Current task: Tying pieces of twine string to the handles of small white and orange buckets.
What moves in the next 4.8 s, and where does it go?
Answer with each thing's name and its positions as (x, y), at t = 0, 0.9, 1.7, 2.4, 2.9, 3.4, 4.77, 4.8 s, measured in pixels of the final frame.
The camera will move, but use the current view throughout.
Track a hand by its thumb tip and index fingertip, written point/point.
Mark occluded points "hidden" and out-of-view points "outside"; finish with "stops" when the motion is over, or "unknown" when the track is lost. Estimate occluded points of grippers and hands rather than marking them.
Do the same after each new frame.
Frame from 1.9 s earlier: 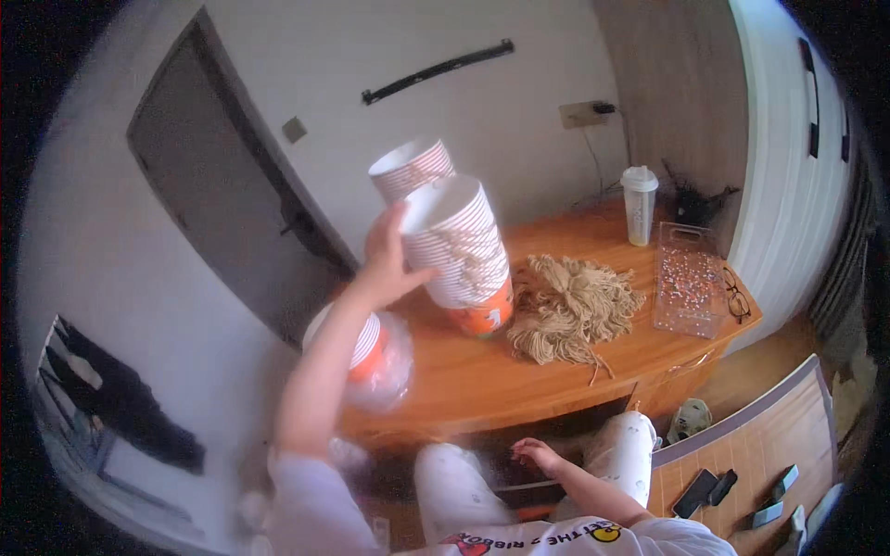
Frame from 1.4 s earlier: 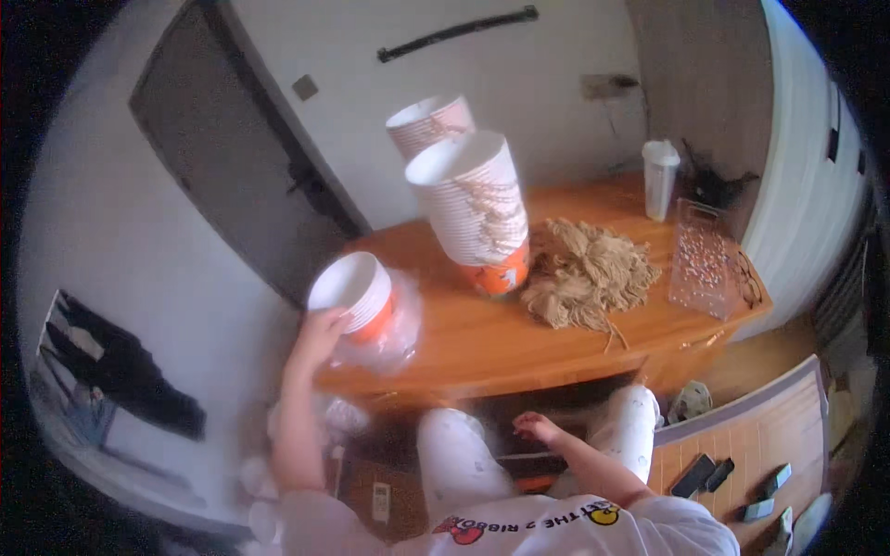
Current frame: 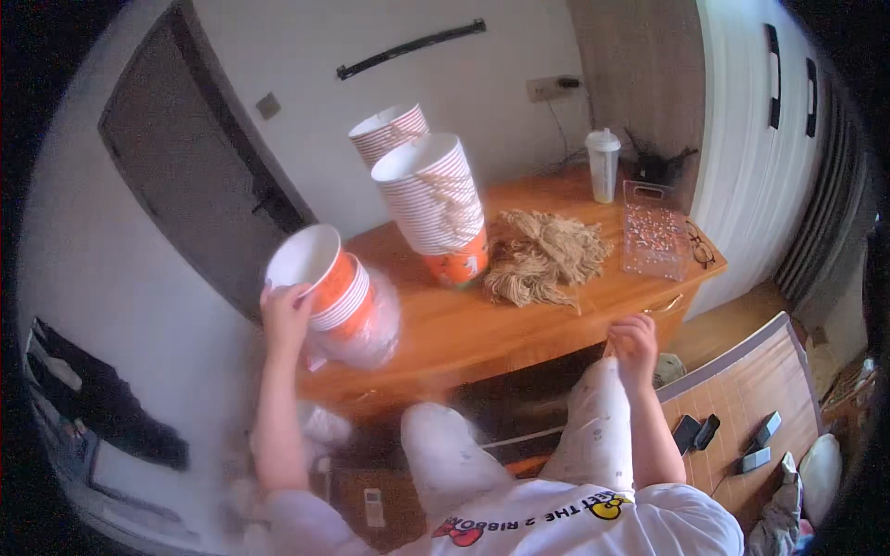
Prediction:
white and orange paper bucket: (311, 270) (453, 309) (467, 311) stops
piece of twine: hidden hidden (588, 419) (488, 393) (464, 365) stops
left hand: (309, 296)/(306, 291) (497, 334)/(489, 330) (580, 420)/(589, 422) (489, 400)/(487, 395) (451, 372)/(453, 376) (455, 371)/(454, 372) (457, 357)/(463, 359) (456, 356)/(463, 359)
right hand: (612, 336)/(615, 331) (739, 436)/(747, 430) (578, 432)/(592, 419) (491, 390)/(490, 373) (475, 361)/(465, 346) (475, 359)/(466, 345) (466, 353)/(465, 346) (466, 353)/(465, 346)

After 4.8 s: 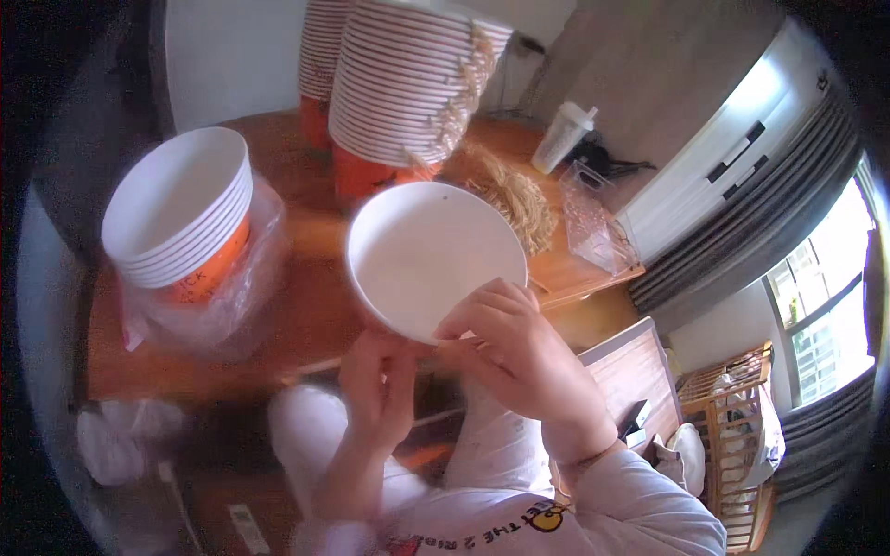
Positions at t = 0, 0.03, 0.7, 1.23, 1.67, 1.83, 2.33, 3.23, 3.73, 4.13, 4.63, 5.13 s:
piece of twine: (417, 356) (417, 355) (414, 355) (424, 361) (423, 360) (424, 358) (423, 355) (438, 347) (440, 346) (436, 348) (433, 357) (446, 364)
left hand: (402, 347)/(408, 348) (402, 346)/(408, 348) (405, 360)/(404, 366) (412, 364)/(412, 373) (410, 357)/(409, 368) (415, 358)/(412, 367) (414, 352)/(411, 360) (429, 340)/(425, 338) (413, 358)/(415, 352) (433, 361)/(436, 355) (421, 357)/(425, 353) (432, 357)/(429, 354)
right hand: (454, 351)/(453, 339) (453, 351)/(452, 339) (576, 279)/(577, 276) (626, 222)/(628, 215) (608, 226)/(613, 213) (606, 221)/(612, 208) (592, 221)/(595, 206) (456, 358)/(414, 307) (484, 381)/(465, 356) (458, 424)/(466, 400) (422, 403)/(426, 377) (453, 419)/(447, 406)

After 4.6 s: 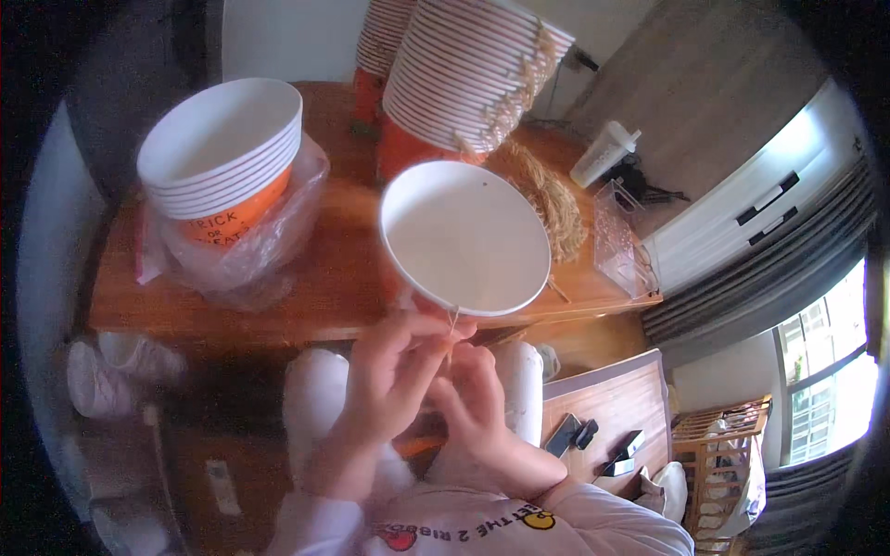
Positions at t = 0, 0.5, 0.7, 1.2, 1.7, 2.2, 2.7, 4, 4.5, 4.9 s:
piece of twine: (451, 341) (463, 349) (463, 339) (458, 327) (456, 324) (439, 317) stops
left hand: (440, 337)/(445, 335) (451, 339)/(448, 336) (447, 337)/(446, 330) (451, 346)/(448, 331) (450, 345)/(439, 337) (431, 342)/(431, 330) (425, 348)/(422, 339) stops
right hand: (429, 387)/(439, 361) (459, 405)/(456, 392) (465, 380)/(476, 361) (462, 356)/(471, 341) (459, 352)/(467, 339) (448, 342)/(448, 316) (449, 350)/(451, 333) (450, 346)/(464, 334) (447, 346)/(461, 330) (449, 346)/(467, 325)

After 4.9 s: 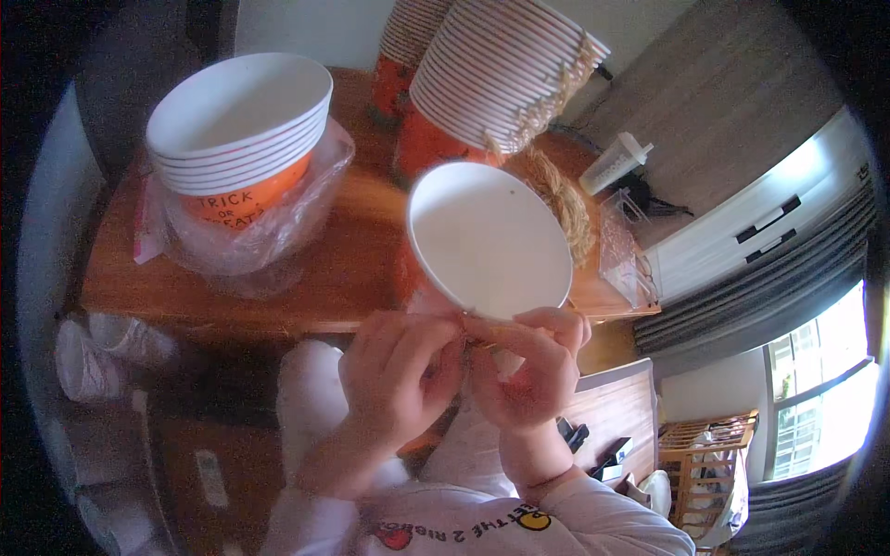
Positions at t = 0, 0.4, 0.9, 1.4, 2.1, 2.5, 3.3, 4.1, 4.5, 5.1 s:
white and orange paper bucket: (487, 246) (487, 246) (487, 246) (487, 246) (487, 246) (487, 246) (496, 257) (507, 392) (483, 266) (483, 266)
piece of twine: (466, 321) (473, 325) (472, 325) (473, 331) (475, 337) (474, 330) (466, 370) (590, 398) (548, 294) (546, 333)
left hand: (447, 343)/(447, 335) (454, 341)/(455, 330) (452, 334)/(457, 322) (457, 339)/(459, 336) (464, 338)/(465, 341) (464, 358)/(464, 353) (516, 351)/(422, 263) (300, 253)/(367, 228) (428, 466)/(430, 417) (511, 375)/(531, 350)
right hand: (469, 345)/(494, 325) (487, 347)/(501, 339) (469, 338)/(490, 332) (464, 357)/(488, 352) (475, 374)/(507, 359) (457, 378)/(464, 372) (447, 438)/(454, 428) (615, 397)/(605, 408) (566, 369)/(563, 365) (578, 361)/(566, 358)

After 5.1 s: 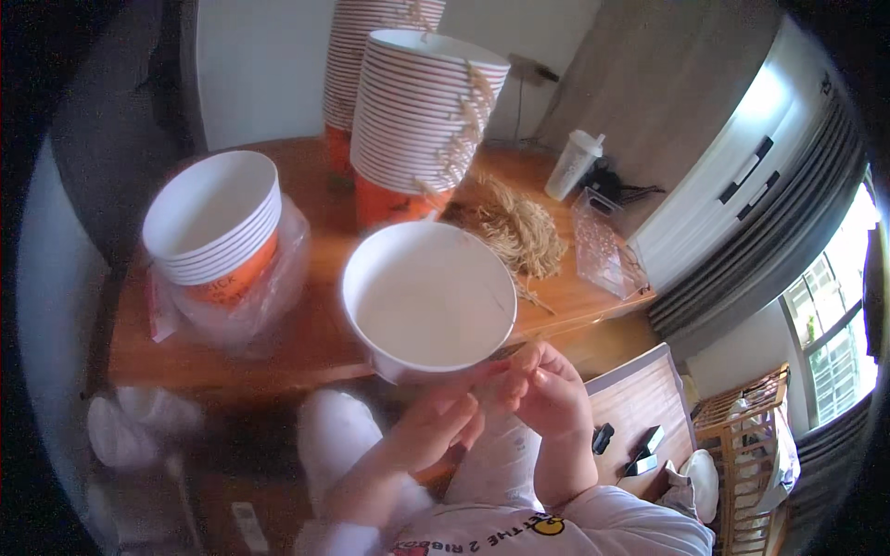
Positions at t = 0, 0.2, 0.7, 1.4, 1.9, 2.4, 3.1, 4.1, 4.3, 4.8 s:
white and orange paper bucket: (430, 302) (430, 302) (430, 302) (430, 302) (425, 299) (421, 296) (425, 291) (392, 281) (392, 273) (392, 273)
piece of twine: (506, 347) (493, 408) (436, 410) (429, 388) (430, 389) (428, 395) (431, 375) (418, 362) (410, 366) (390, 346)
left hand: (476, 392)/(501, 366) (436, 396)/(472, 423) (371, 393)/(384, 430) (394, 373)/(397, 405) (388, 371)/(393, 395) (391, 370)/(389, 406) (403, 367)/(423, 372) (379, 367)/(385, 367) (386, 380)/(399, 383) (384, 364)/(383, 355)
right hand: (543, 368)/(531, 367) (542, 367)/(532, 368) (527, 366)/(520, 352) (536, 379)/(547, 360) (485, 394)/(488, 380) (452, 379)/(430, 353) (453, 370)/(432, 349) (451, 359)/(439, 316) (444, 425)/(434, 404) (406, 392)/(409, 356)

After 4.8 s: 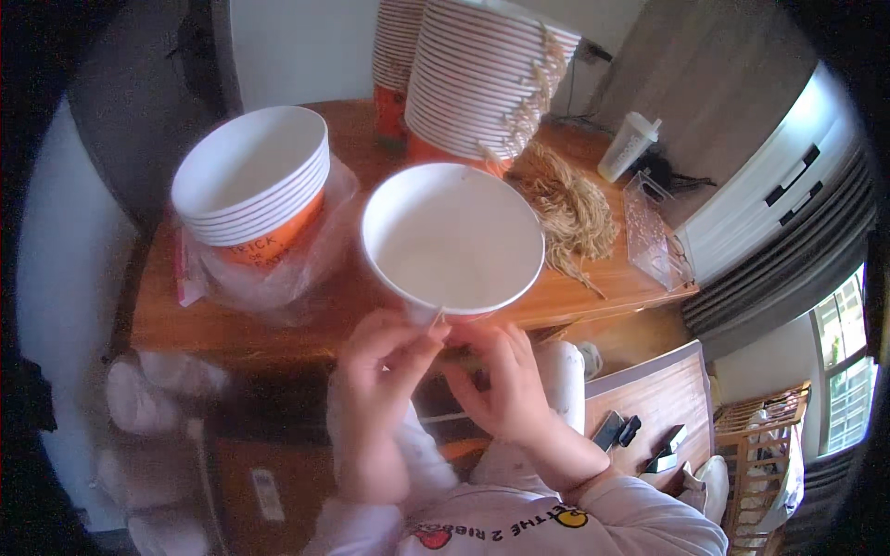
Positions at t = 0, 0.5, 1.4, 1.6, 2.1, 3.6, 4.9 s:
left hand: (434, 339)/(433, 330) (426, 328)/(419, 319) (432, 335)/(421, 326) (446, 349)/(435, 326) (432, 339)/(422, 324) (423, 335)/(411, 321) (432, 334)/(430, 318)
right hand: (453, 369)/(461, 331) (451, 353)/(461, 335) (459, 356)/(464, 333) (455, 363)/(455, 342) (452, 349)/(448, 329) (450, 339)/(442, 310) (463, 338)/(476, 325)

